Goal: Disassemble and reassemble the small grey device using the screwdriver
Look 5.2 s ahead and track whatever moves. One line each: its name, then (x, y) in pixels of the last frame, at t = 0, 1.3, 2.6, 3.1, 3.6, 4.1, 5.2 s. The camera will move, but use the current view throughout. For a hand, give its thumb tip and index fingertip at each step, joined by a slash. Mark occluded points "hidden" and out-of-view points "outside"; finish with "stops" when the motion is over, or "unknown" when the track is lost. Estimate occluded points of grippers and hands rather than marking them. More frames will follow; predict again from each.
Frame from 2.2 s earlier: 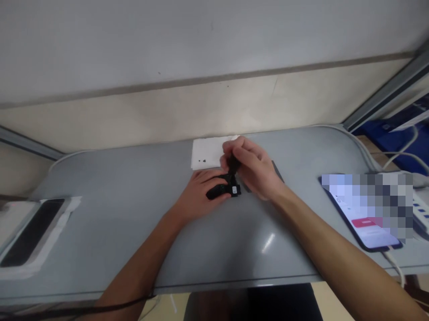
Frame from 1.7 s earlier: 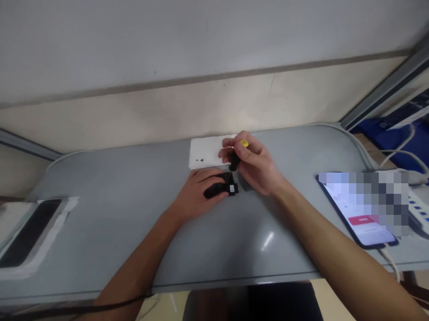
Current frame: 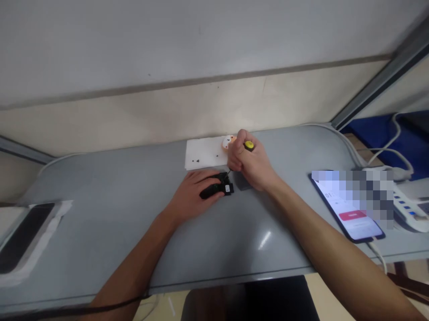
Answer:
black and yellow screwdriver: (239, 159) (230, 161) (238, 158) (236, 156) (233, 154) (241, 142) (228, 153)
left hand: (222, 192)/(222, 184) (221, 190)/(222, 184) (221, 191)/(222, 184) (221, 190)/(222, 183) (221, 190)/(223, 184) (190, 167)/(193, 161) (197, 171)/(200, 169)
right hand: (236, 136)/(242, 150) (233, 136)/(227, 145) (231, 137)/(242, 149) (232, 138)/(242, 147) (231, 137)/(233, 142) (247, 131)/(247, 137) (236, 136)/(235, 148)

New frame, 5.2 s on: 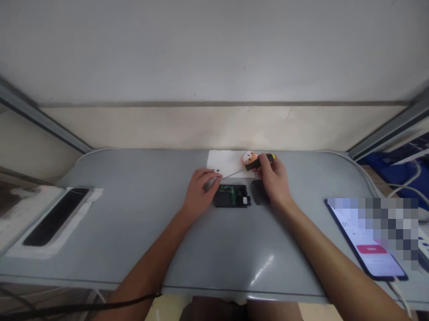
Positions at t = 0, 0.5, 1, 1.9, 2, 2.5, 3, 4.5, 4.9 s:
black and yellow screwdriver: (251, 166) (250, 165) (250, 165) (242, 172) (242, 172) (245, 170) (246, 170) (244, 171) (243, 171)
left hand: (218, 178)/(221, 177) (221, 179)/(222, 179) (221, 180)/(223, 180) (217, 183)/(223, 187) stops
right hand: (261, 152)/(257, 162) (261, 153)/(257, 162) (261, 152)/(257, 160) (244, 163)/(245, 164) (243, 164)/(245, 165) (251, 160)/(251, 161) (252, 160)/(252, 161) (248, 162)/(248, 163) (247, 162)/(248, 163)

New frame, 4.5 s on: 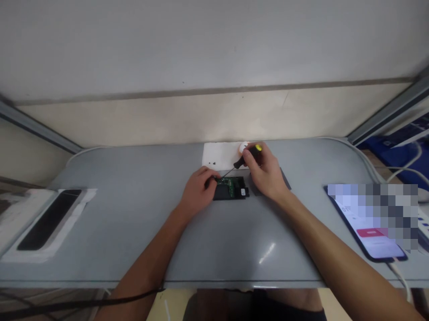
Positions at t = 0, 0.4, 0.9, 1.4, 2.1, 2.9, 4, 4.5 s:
black and yellow screwdriver: (240, 162) (239, 163) (240, 164) (239, 164) (239, 163) (221, 157) (233, 162) (230, 162)
right hand: (243, 152)/(245, 154) (242, 153)/(244, 154) (243, 152)/(245, 154) (242, 151)/(245, 153) (242, 152)/(245, 153) (210, 145)/(216, 149) (227, 133)/(231, 146) (223, 135)/(227, 147)

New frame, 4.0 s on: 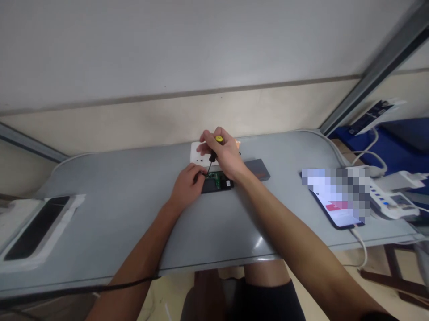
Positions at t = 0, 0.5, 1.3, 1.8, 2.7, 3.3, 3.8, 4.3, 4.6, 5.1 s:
black and yellow screwdriver: (213, 156) (210, 156) (214, 151) (212, 152) (239, 129) (257, 167) (247, 175) (239, 172) (242, 170) (231, 156)
grey device base with circuit board: (216, 182) (215, 183) (215, 183) (215, 182) (215, 182) (220, 184) (221, 184) (220, 187) (222, 188) (224, 182)
grey vented device cover: (253, 171) (253, 171) (253, 171) (253, 171) (253, 171) (244, 174) (223, 180) (220, 183) (222, 183) (224, 177)
left hand: (201, 174)/(207, 175) (201, 174)/(208, 174) (200, 174)/(207, 175) (200, 174)/(207, 175) (205, 177)/(208, 172) (212, 197)/(210, 163) (218, 196)/(211, 160) (220, 201)/(218, 167) (221, 199)/(220, 175) (213, 183)/(214, 174)
right hand: (204, 131)/(212, 142) (200, 132)/(208, 144) (217, 124)/(204, 133) (215, 125)/(205, 135) (230, 127)/(223, 120) (246, 175)/(238, 170) (230, 191)/(226, 180) (223, 176)/(221, 177) (228, 173)/(226, 176) (244, 145)/(234, 155)

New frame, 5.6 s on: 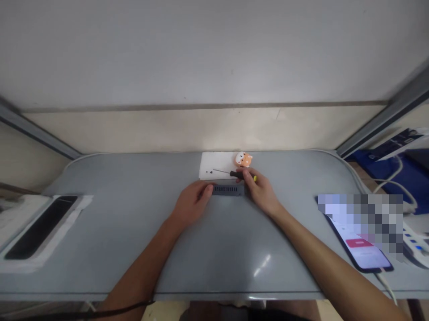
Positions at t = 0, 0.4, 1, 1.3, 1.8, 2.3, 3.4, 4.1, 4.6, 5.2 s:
black and yellow screwdriver: (236, 175) (236, 176) (235, 176) (234, 176) (238, 174) (238, 175) (248, 178) (243, 184) (242, 184) (241, 177)
left hand: (211, 186)/(215, 188) (208, 182)/(204, 198) (216, 192)/(216, 181) (215, 191)/(216, 186) (217, 191)/(215, 188) (218, 191)/(216, 187) (204, 188)/(207, 182) (203, 192)/(209, 190) (203, 194)/(212, 193) (204, 194)/(211, 195)
right hand: (242, 171)/(235, 174) (243, 172)/(236, 173) (242, 173)/(235, 173) (242, 172)/(235, 174) (246, 170)/(238, 172) (248, 169)/(238, 174) (261, 165)/(251, 173) (252, 171)/(244, 181) (253, 171)/(243, 180) (251, 169)/(243, 176)

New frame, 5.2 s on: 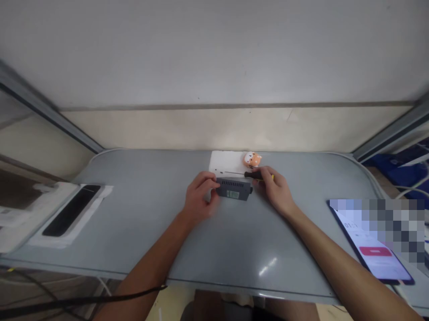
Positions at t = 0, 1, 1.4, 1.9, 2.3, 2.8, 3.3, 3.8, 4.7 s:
black and yellow screwdriver: (250, 175) (271, 173) (264, 178) (264, 178) (265, 176) (248, 173) (249, 173) (259, 167) (267, 167)
grey device base with circuit board: (233, 192) (224, 190) (225, 190) (225, 190) (225, 190) (222, 188) (225, 186) (232, 193) (236, 194)
grey vented device cover: (233, 183) (226, 182) (227, 182) (227, 182) (228, 182) (223, 180) (225, 175) (232, 182) (236, 184)
tiny black screw: hidden hidden hidden hidden hidden hidden (226, 168) (234, 163) (236, 165)
left hand: (214, 189)/(220, 189) (215, 186)/(220, 182) (226, 186)/(231, 185) (227, 188)/(235, 187) (227, 188)/(236, 188) (212, 183)/(216, 171) (218, 182)/(214, 175) (224, 188)/(224, 182) (230, 209)/(230, 192)
right hand: (261, 167)/(252, 174) (285, 160)/(278, 168) (276, 163)/(269, 172) (276, 164)/(269, 172) (276, 163)/(270, 171) (255, 169)/(247, 175) (259, 167)/(248, 172) (273, 158)/(259, 164) (285, 157)/(274, 165)

